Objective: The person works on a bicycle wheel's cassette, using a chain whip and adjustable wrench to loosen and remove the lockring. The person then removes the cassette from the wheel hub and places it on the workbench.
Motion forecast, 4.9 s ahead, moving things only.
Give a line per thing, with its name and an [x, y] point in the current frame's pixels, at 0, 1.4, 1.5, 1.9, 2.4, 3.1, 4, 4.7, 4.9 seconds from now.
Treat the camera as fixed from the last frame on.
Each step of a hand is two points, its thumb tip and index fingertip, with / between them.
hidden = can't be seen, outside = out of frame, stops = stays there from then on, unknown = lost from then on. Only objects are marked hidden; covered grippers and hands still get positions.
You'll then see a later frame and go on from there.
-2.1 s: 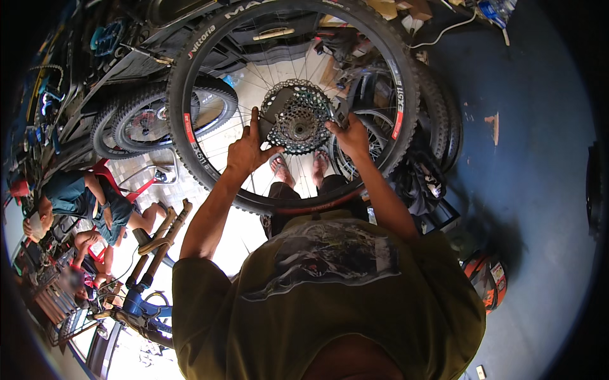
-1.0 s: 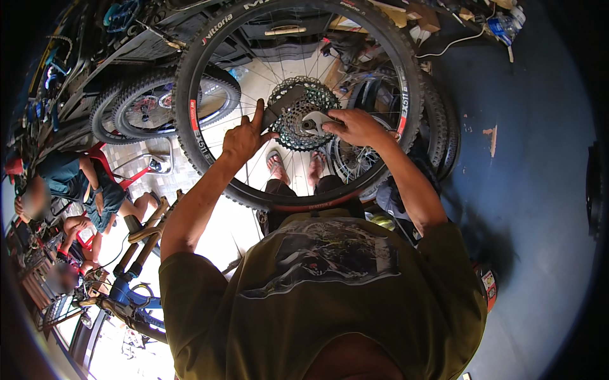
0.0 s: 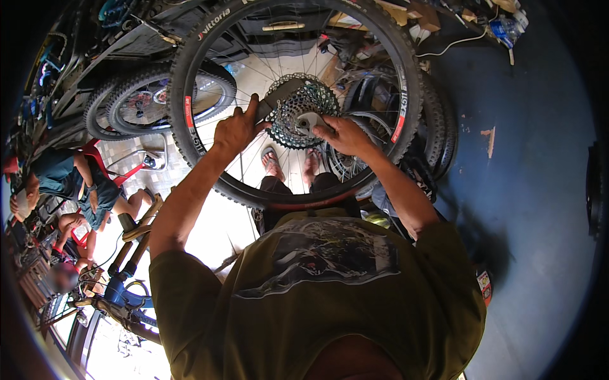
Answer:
chain whip with flat metal handle: [260, 111] [246, 121] [243, 132] [245, 169] [266, 187] [260, 176] [263, 178] [269, 184] [270, 186]
adjustable wrench: [334, 131] [338, 138] [336, 140] [334, 141] [334, 162] [331, 154] [341, 143] [358, 124] [345, 144]
left hand: [269, 126]/[254, 93] [254, 133]/[238, 112] [253, 146]/[235, 130] [253, 180]/[240, 169] [263, 206]/[257, 192] [264, 188]/[256, 178] [266, 192]/[268, 180] [263, 197]/[266, 174] [264, 198]/[269, 177]
right hand: [312, 130]/[315, 122] [314, 143]/[323, 130] [312, 143]/[322, 133] [320, 137]/[317, 136] [318, 168]/[315, 152] [318, 160]/[314, 144] [329, 146]/[326, 129] [345, 132]/[337, 116] [328, 150]/[317, 136]

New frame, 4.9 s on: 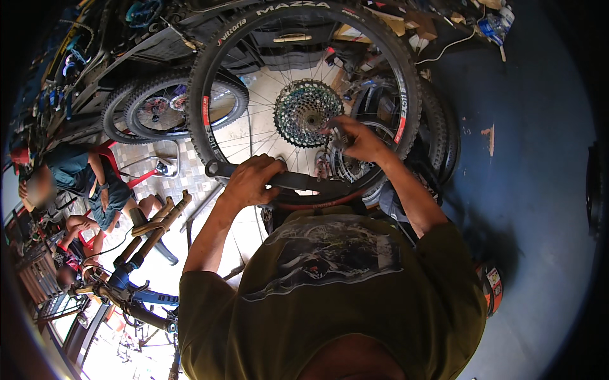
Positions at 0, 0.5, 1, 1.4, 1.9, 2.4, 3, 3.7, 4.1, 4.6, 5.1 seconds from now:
chain whip with flat metal handle: [280, 179] [268, 163] [271, 166] [280, 164] [282, 166] [281, 171] [285, 175] [279, 181] [269, 165] [272, 182] [280, 164]
adjustable wrench: [350, 142] [358, 138] [352, 105] [312, 97] [332, 84] [340, 90] [366, 99] [377, 115] [369, 112] [371, 109] [322, 65]
left hand: [274, 191]/[280, 170] [261, 172]/[268, 155] [266, 174]/[272, 158] [280, 171]/[282, 157] [279, 174]/[282, 159] [277, 183]/[278, 165] [283, 186]/[286, 169] [273, 188]/[282, 183] [263, 167]/[273, 164] [270, 190]/[272, 176] [282, 171]/[280, 155]
right hand: [334, 147]/[324, 134] [349, 147]/[344, 132] [345, 109]/[337, 94] [310, 101]/[297, 97] [320, 91]/[314, 82] [328, 97]/[322, 85] [354, 112]/[356, 101] [361, 123]/[367, 118] [352, 121]/[358, 118] [357, 119]/[357, 106] [302, 75]/[306, 62]

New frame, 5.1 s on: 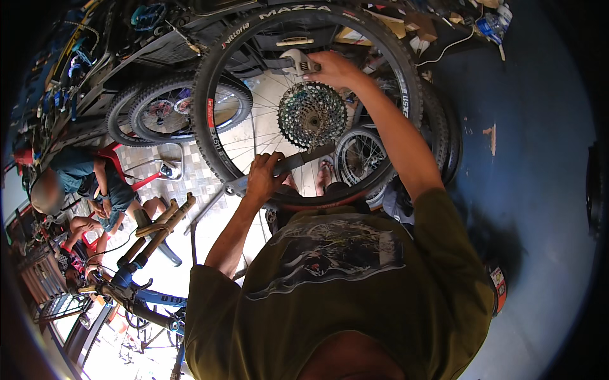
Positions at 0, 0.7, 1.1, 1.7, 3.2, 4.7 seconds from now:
adjustable wrench: [323, 67] [285, 78] [288, 74] [316, 69] [328, 74] [346, 98]
left hand: [285, 173]/[283, 157] [290, 179]/[287, 164] [295, 168]/[291, 154] [295, 165]/[290, 151] [288, 170]/[282, 156] [286, 170]/[283, 158]
right hand: [303, 78]/[307, 65] [271, 95]/[268, 82] [273, 92]/[271, 79] [300, 86]/[302, 74] [314, 85]/[316, 72] [332, 108]/[334, 96]

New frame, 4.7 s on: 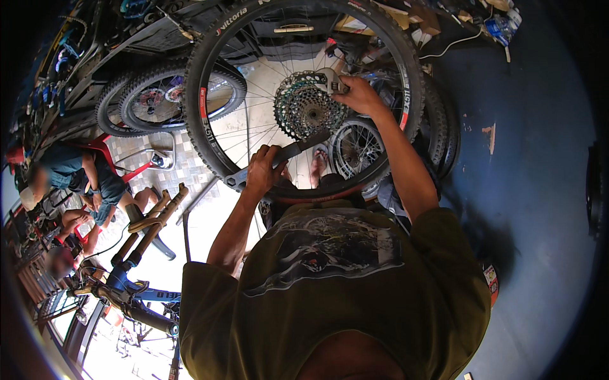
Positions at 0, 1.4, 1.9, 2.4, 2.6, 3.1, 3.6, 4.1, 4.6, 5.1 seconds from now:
chain whip with flat metal handle: [282, 155] [279, 152] [281, 154] [282, 154] [282, 154] [281, 154] [281, 154] [280, 154] [264, 143] [264, 144]
adjustable wrench: [346, 89] [345, 89] [345, 89] [351, 97] [355, 111] [349, 110] [349, 100] [348, 102] [349, 113] [348, 116]
left hand: [282, 162]/[279, 149] [280, 159]/[279, 143] [286, 162]/[280, 141] [291, 161]/[275, 123] [290, 160]/[275, 123] [289, 159]/[275, 122] [289, 159]/[275, 122] [290, 158]/[275, 121] [277, 142]/[256, 143] [278, 140]/[255, 143]
right hand: [332, 99]/[334, 87] [330, 99]/[335, 86] [332, 98]/[332, 84] [331, 103]/[335, 89] [335, 109]/[339, 110] [329, 113]/[335, 107] [323, 112]/[328, 100] [323, 115]/[328, 102] [346, 119]/[354, 117] [352, 119]/[363, 119]

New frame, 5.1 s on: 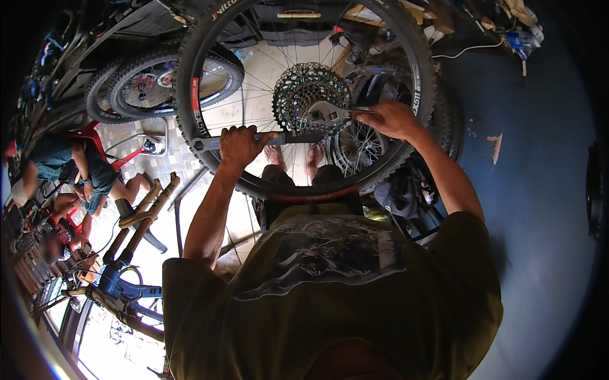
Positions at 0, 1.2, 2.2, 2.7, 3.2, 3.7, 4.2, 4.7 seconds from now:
chain whip with flat metal handle: [260, 139] [262, 146] [278, 159] [270, 163] [266, 158] [271, 161] [270, 157] [262, 158]
adjustable wrench: [352, 115] [331, 152] [337, 143] [325, 150] [319, 145] [316, 147] [305, 147] [301, 148]
left hand: [275, 135]/[250, 137] [279, 146]/[257, 146] [298, 157]/[276, 160] [283, 161]/[263, 168] [279, 156]/[258, 161] [289, 157]/[270, 161] [281, 158]/[271, 148] [287, 151]/[264, 114]
right hand: [357, 119]/[368, 118] [328, 156]/[322, 159] [337, 146]/[343, 164] [322, 154]/[314, 166] [318, 137]/[311, 147] [314, 129]/[309, 137] [310, 130]/[298, 139] [308, 129]/[294, 137]

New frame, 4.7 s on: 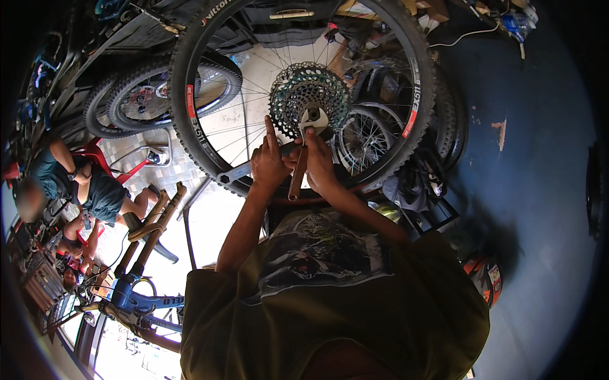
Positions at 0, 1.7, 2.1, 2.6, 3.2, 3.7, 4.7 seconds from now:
chain whip with flat metal handle: [266, 161] [260, 145] [257, 141] [242, 122] [248, 130] [250, 135] [236, 94]
adjustable wrench: [304, 149] [360, 104] [359, 107] [356, 119] [360, 93] [356, 87] [358, 113]
left hand: [291, 153]/[265, 118] [283, 128]/[272, 101] [282, 124]/[272, 96] [292, 126]/[277, 86] [293, 128]/[274, 90] [303, 134]/[274, 93] [288, 125]/[292, 76]
right hand: [310, 129]/[297, 139] [343, 108]/[352, 99] [343, 111]/[352, 106] [337, 120]/[347, 116] [341, 97]/[353, 84] [337, 93]/[346, 79] [342, 114]/[348, 104]

